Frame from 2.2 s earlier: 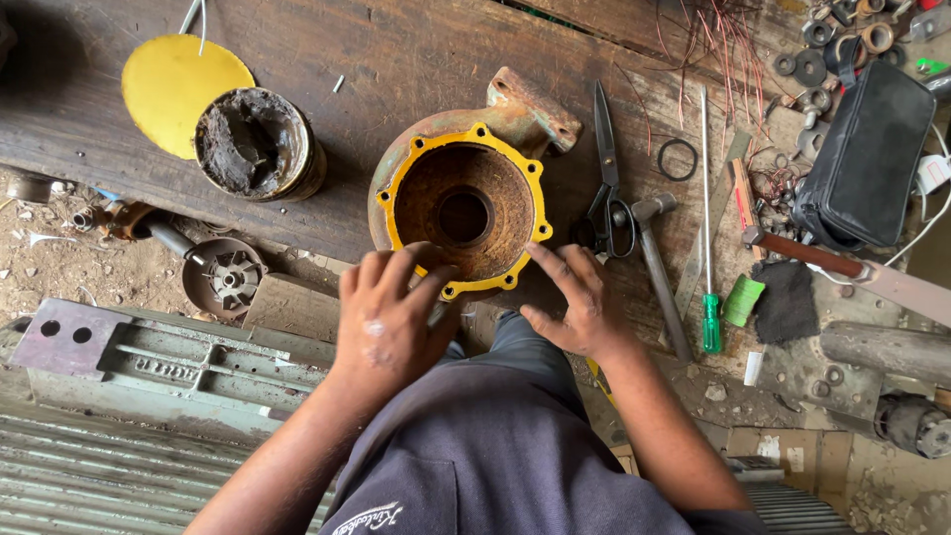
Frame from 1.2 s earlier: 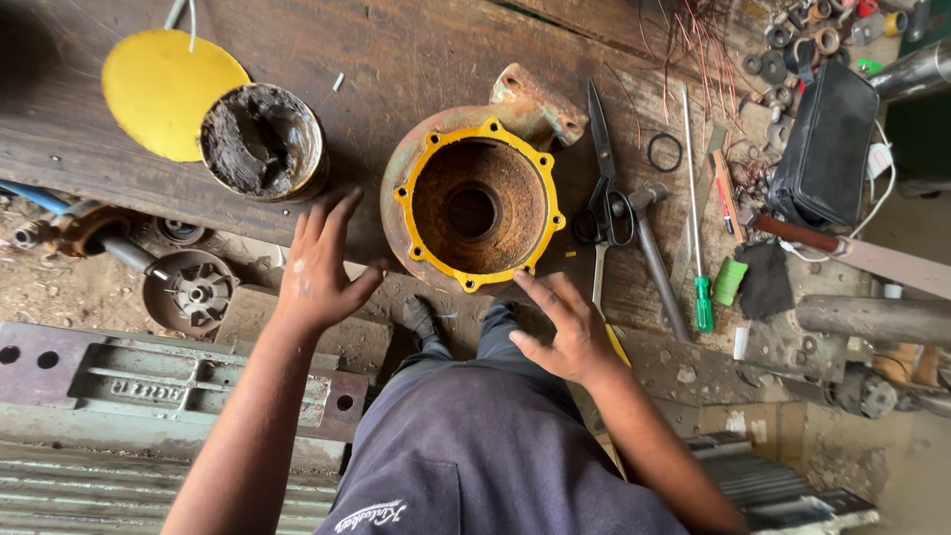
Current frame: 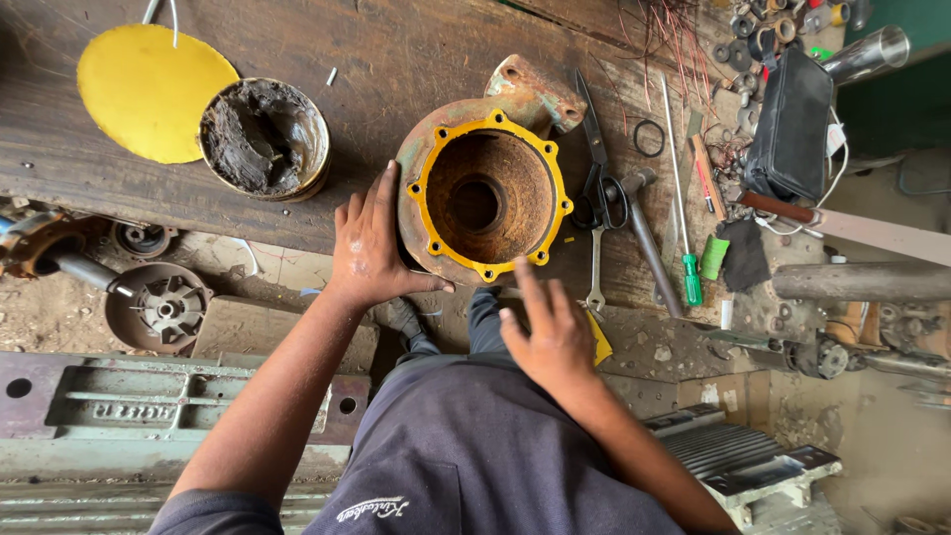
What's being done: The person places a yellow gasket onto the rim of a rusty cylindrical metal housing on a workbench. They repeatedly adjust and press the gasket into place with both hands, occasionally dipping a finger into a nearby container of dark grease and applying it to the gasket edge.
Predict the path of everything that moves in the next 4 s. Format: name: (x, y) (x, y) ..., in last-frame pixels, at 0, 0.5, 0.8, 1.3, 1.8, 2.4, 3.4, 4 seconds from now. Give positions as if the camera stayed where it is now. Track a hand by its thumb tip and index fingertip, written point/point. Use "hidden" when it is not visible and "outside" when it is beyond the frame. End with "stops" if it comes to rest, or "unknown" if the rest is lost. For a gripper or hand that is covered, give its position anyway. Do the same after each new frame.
right hand: (502, 310)/(521, 254) (482, 324)/(495, 265) (514, 313)/(522, 264) (482, 322)/(496, 264) (500, 309)/(488, 268) (487, 320)/(493, 263) (477, 340)/(493, 278) (477, 341)/(501, 280)

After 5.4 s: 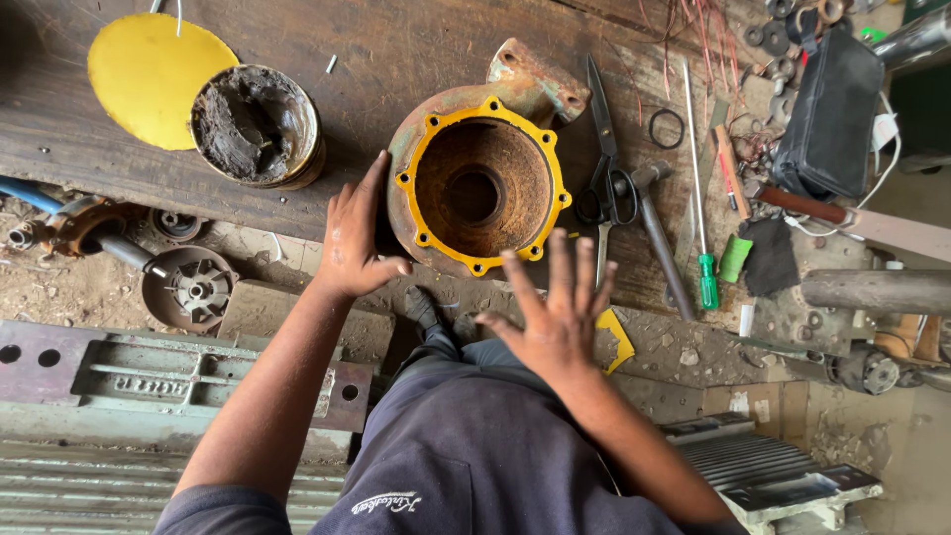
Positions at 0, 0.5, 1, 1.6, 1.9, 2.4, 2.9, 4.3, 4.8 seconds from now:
left hand: (419, 270)/(376, 150) (382, 199)/(381, 152) (379, 175)/(373, 143) (368, 151)/(381, 141) (369, 150)/(378, 138) (371, 146)/(376, 136) (372, 148)/(376, 142) (371, 149)/(372, 142) (365, 150)/(368, 145)
right hand: (477, 320)/(508, 250) (498, 316)/(529, 249) (473, 322)/(489, 255) (516, 303)/(529, 237) (519, 296)/(533, 231) (513, 310)/(516, 236) (516, 306)/(514, 230) (557, 263)/(563, 185) (567, 232)/(587, 166)

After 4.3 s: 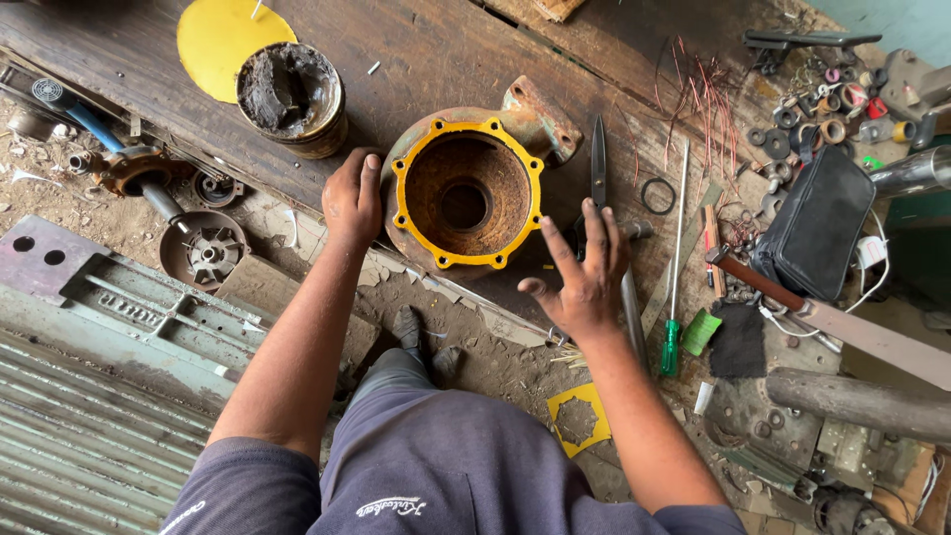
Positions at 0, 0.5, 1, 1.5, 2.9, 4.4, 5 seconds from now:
left hand: (378, 139)/(384, 138) (374, 141)/(381, 141) (324, 159)/(263, 122) (323, 138)/(234, 59) (331, 149)/(246, 71) (415, 204)/(404, 194) (391, 210)/(397, 198)
right hand: (521, 286)/(543, 218) (534, 258)/(567, 206) (362, 165)/(345, 89) (344, 170)/(344, 103) (424, 173)/(403, 129) (488, 278)/(453, 218) (474, 277)/(442, 218)

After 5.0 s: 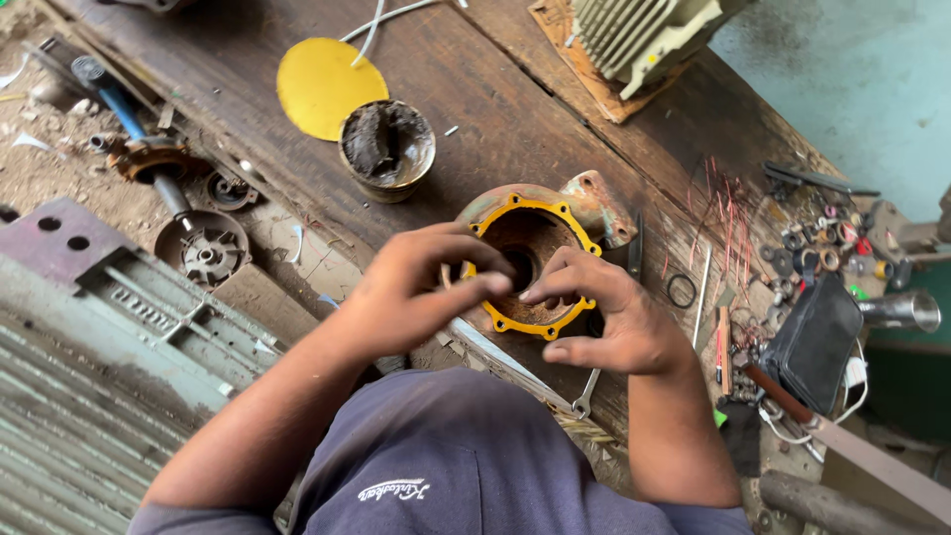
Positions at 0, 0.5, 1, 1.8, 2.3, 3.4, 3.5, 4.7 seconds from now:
left hand: (496, 289)/(497, 276) (504, 311)/(501, 293) (395, 284)/(386, 272) (366, 233)/(352, 245) (433, 228)/(417, 236) stops
right hand: (553, 359)/(532, 301) (528, 362)/(516, 300) (583, 365)/(569, 302) (595, 333)/(601, 266) (587, 326)/(587, 254) (603, 361)/(580, 293) (596, 348)/(577, 279) (598, 359)/(580, 298)

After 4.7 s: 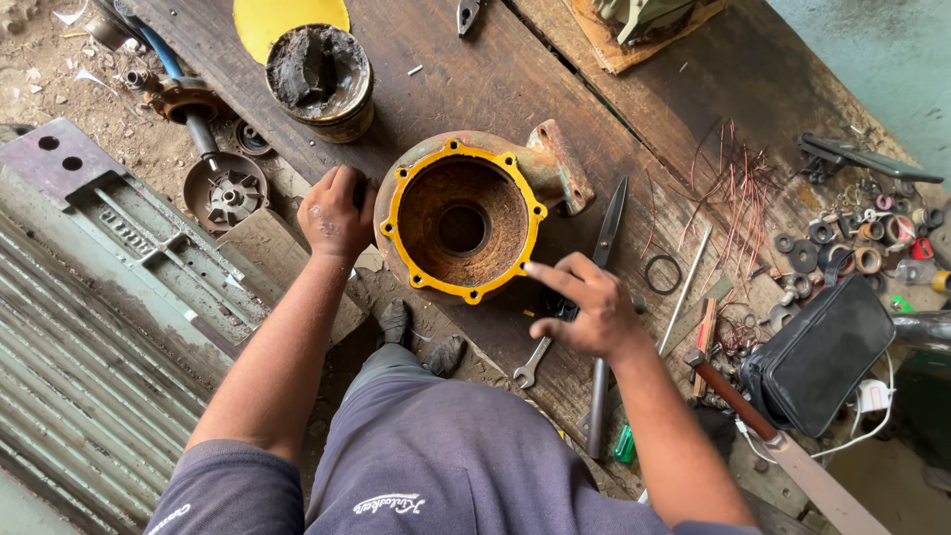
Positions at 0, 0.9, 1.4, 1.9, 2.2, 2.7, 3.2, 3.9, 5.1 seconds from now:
left hand: (379, 173)/(364, 177) (379, 169)/(364, 171) (380, 168)/(366, 170) (378, 169)/(363, 174) (373, 168)/(362, 168) (341, 198)/(379, 161) (350, 134)/(396, 127) (382, 168)/(387, 161) (382, 172)/(391, 163)
right hand: (532, 333)/(532, 266) (517, 304)/(526, 234) (530, 271)/(541, 196) (524, 257)/(544, 190) (561, 232)/(596, 152) (615, 253)/(643, 168) (517, 320)/(541, 244) (493, 316)/(524, 260) (484, 347)/(515, 291)

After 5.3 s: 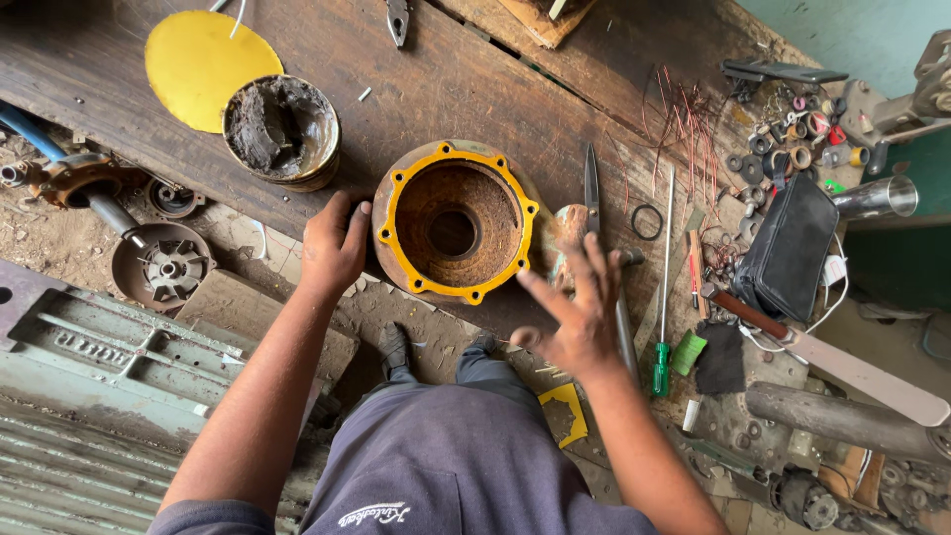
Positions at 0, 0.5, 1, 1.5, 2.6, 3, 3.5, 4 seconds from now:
right hand: (512, 340)/(522, 273) (488, 359)/(496, 281) (488, 356)/(504, 272) (533, 324)/(529, 255) (523, 321)/(521, 243) (521, 319)/(515, 239) (522, 295)/(527, 223) (532, 291)/(523, 220)

